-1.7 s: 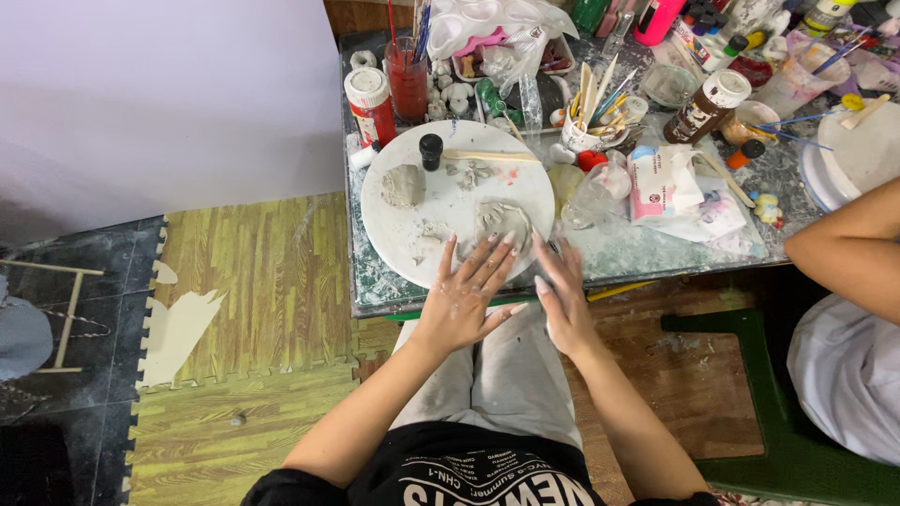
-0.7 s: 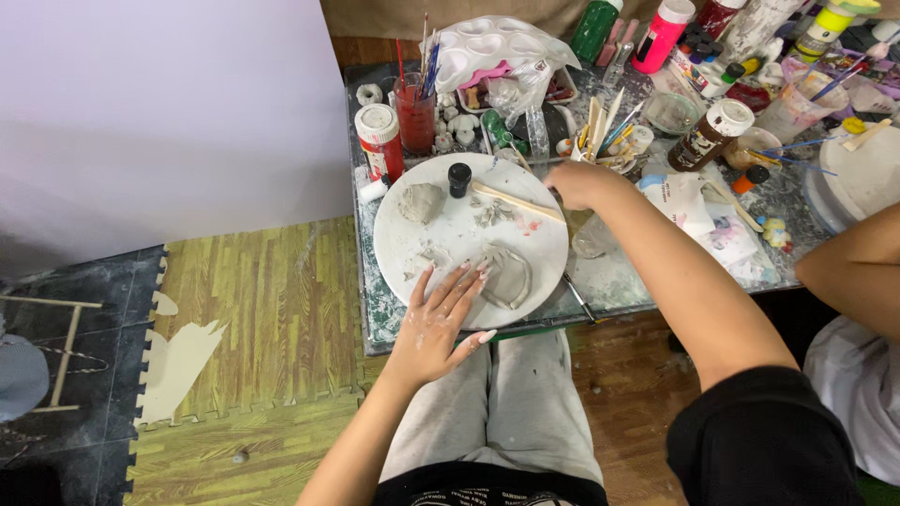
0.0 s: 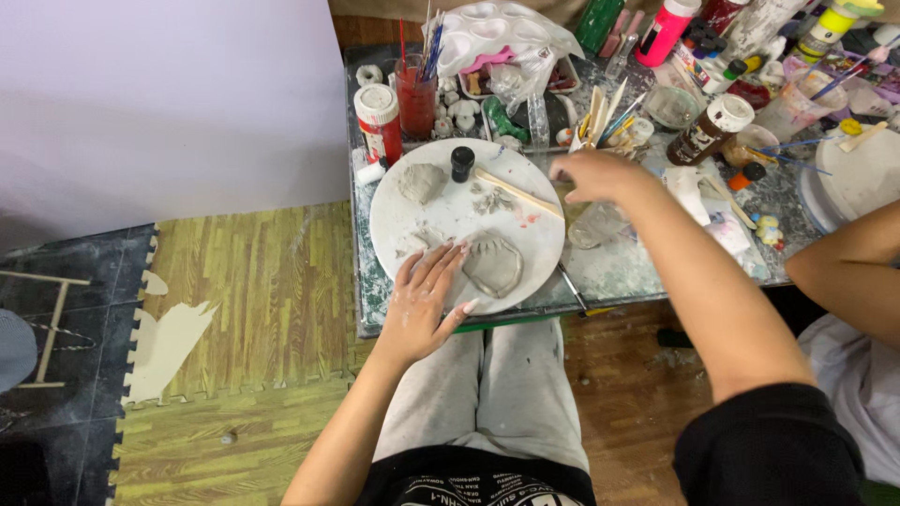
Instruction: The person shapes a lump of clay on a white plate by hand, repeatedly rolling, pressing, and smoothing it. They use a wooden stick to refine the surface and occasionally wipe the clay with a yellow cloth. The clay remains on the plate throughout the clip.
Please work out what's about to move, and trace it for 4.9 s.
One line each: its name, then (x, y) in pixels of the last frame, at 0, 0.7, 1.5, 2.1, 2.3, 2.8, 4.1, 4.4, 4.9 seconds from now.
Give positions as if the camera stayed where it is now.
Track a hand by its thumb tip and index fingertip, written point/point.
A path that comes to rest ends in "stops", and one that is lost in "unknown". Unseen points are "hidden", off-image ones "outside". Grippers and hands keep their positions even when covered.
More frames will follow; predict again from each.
round yellow sponge cloth: (574, 208) (574, 208) (578, 201) (578, 258) (584, 287) (528, 291) (512, 284) (510, 279) (541, 286)
clear plastic cup: (595, 225) (593, 224) (624, 222) (649, 222) stops
flat ridged clay dish: (492, 264) (492, 264) (492, 264) (492, 264) (492, 264) (504, 257) stops
left hand: (470, 305)/(460, 251) (557, 222)/(545, 188) (573, 185)/(575, 179) (527, 255)/(524, 218) (471, 281)/(472, 253) (487, 323)/(476, 275) (498, 324)/(475, 277) (503, 324)/(478, 279) (506, 313)/(492, 268)
right hand: (558, 203)/(549, 182) (581, 228)/(600, 178) (612, 220)/(643, 177) (599, 267)/(580, 235) (583, 297)/(568, 260) (534, 312)/(528, 294) (527, 312)/(513, 290) (533, 305)/(516, 280) (549, 292)/(549, 265)

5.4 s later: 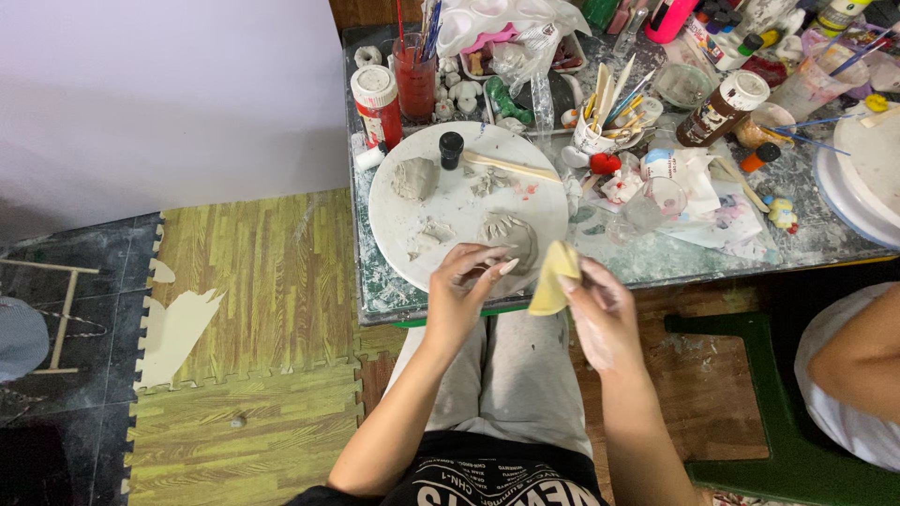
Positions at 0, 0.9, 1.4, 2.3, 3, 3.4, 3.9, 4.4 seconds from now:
round yellow sponge cloth: (554, 278) (564, 177) (528, 179) stops
left hand: (501, 271)/(503, 245) (462, 261)/(459, 228) (478, 267)/(475, 251) (487, 307)/(490, 269) (501, 312)/(492, 261) (496, 311)/(497, 266) (492, 309)/(478, 260) (487, 307)/(493, 270)
right hand: (567, 289)/(565, 260) (568, 184)/(576, 161) (519, 259)/(524, 226) (513, 289)/(513, 282) (516, 288)/(518, 275) (511, 285)/(516, 263) (509, 291)/(510, 276) (503, 293)/(510, 265)

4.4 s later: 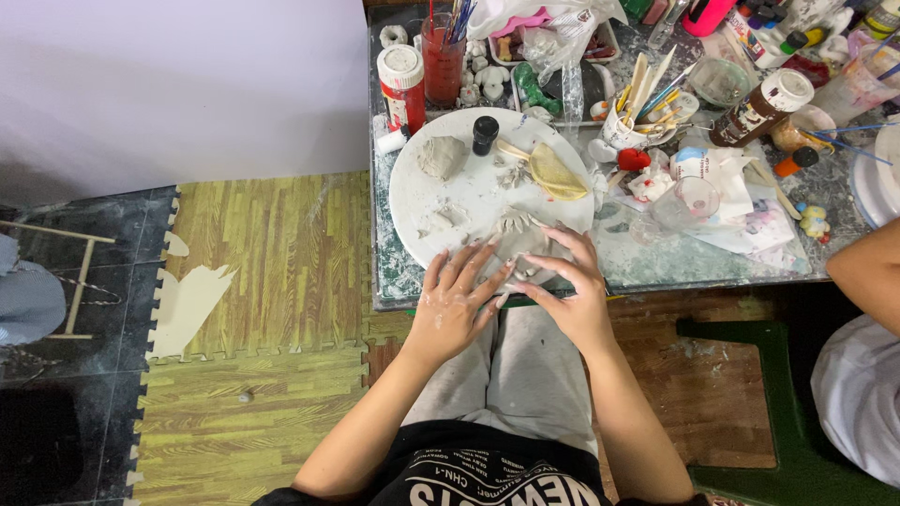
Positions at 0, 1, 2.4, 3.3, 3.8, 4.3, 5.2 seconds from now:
left hand: (501, 299)/(509, 262) (489, 289)/(496, 247) (500, 298)/(503, 256) (495, 302)/(491, 249) (462, 242)/(486, 193) (502, 277)/(495, 209) (498, 281)/(499, 236)
right hand: (518, 286)/(528, 259) (518, 269)/(544, 201) (511, 306)/(515, 265) (523, 286)/(525, 266) (540, 266)/(542, 253) (567, 231)/(574, 215) (546, 257)/(549, 247)

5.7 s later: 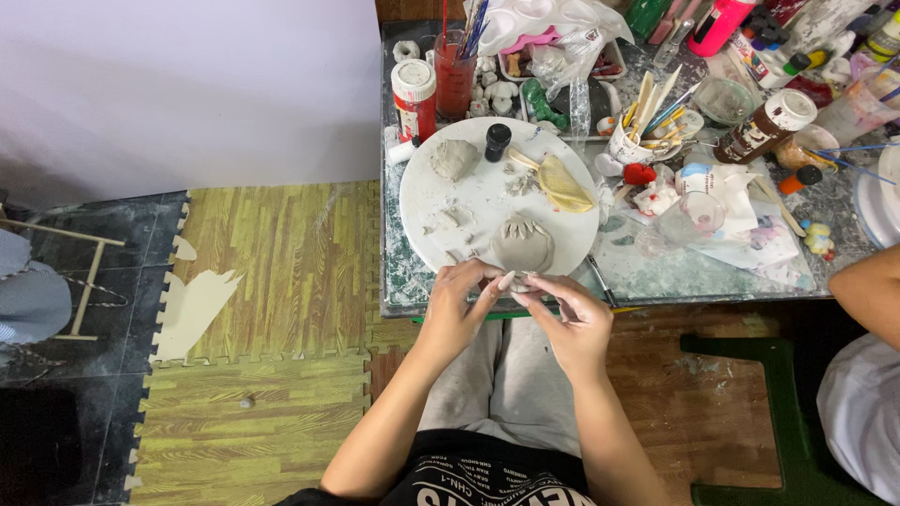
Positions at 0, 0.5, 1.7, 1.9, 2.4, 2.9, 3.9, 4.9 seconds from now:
left hand: (503, 284)/(502, 277) (500, 285)/(503, 271) (520, 303)/(522, 262) (518, 303)/(520, 263) (519, 301)/(518, 259) (523, 301)/(521, 255) (514, 304)/(518, 261) (515, 300)/(520, 260)
right hand: (525, 301)/(533, 277) (522, 298)/(528, 286) (540, 285)/(542, 276) (537, 296)/(541, 277) (540, 304)/(538, 270) (534, 286)/(534, 263) (527, 279)/(561, 207) (540, 277)/(547, 206)

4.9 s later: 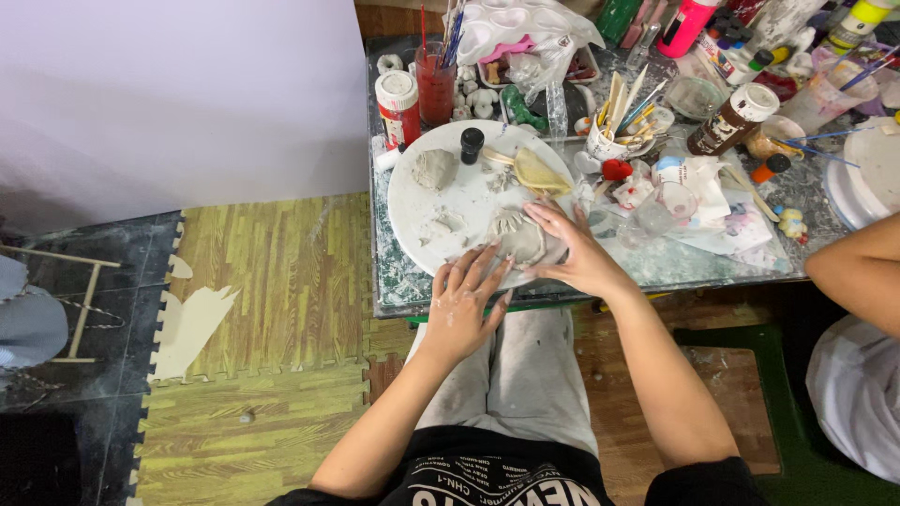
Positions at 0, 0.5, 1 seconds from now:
right hand: (530, 275)/(532, 206) (536, 273)/(531, 220) (535, 280)/(525, 268)

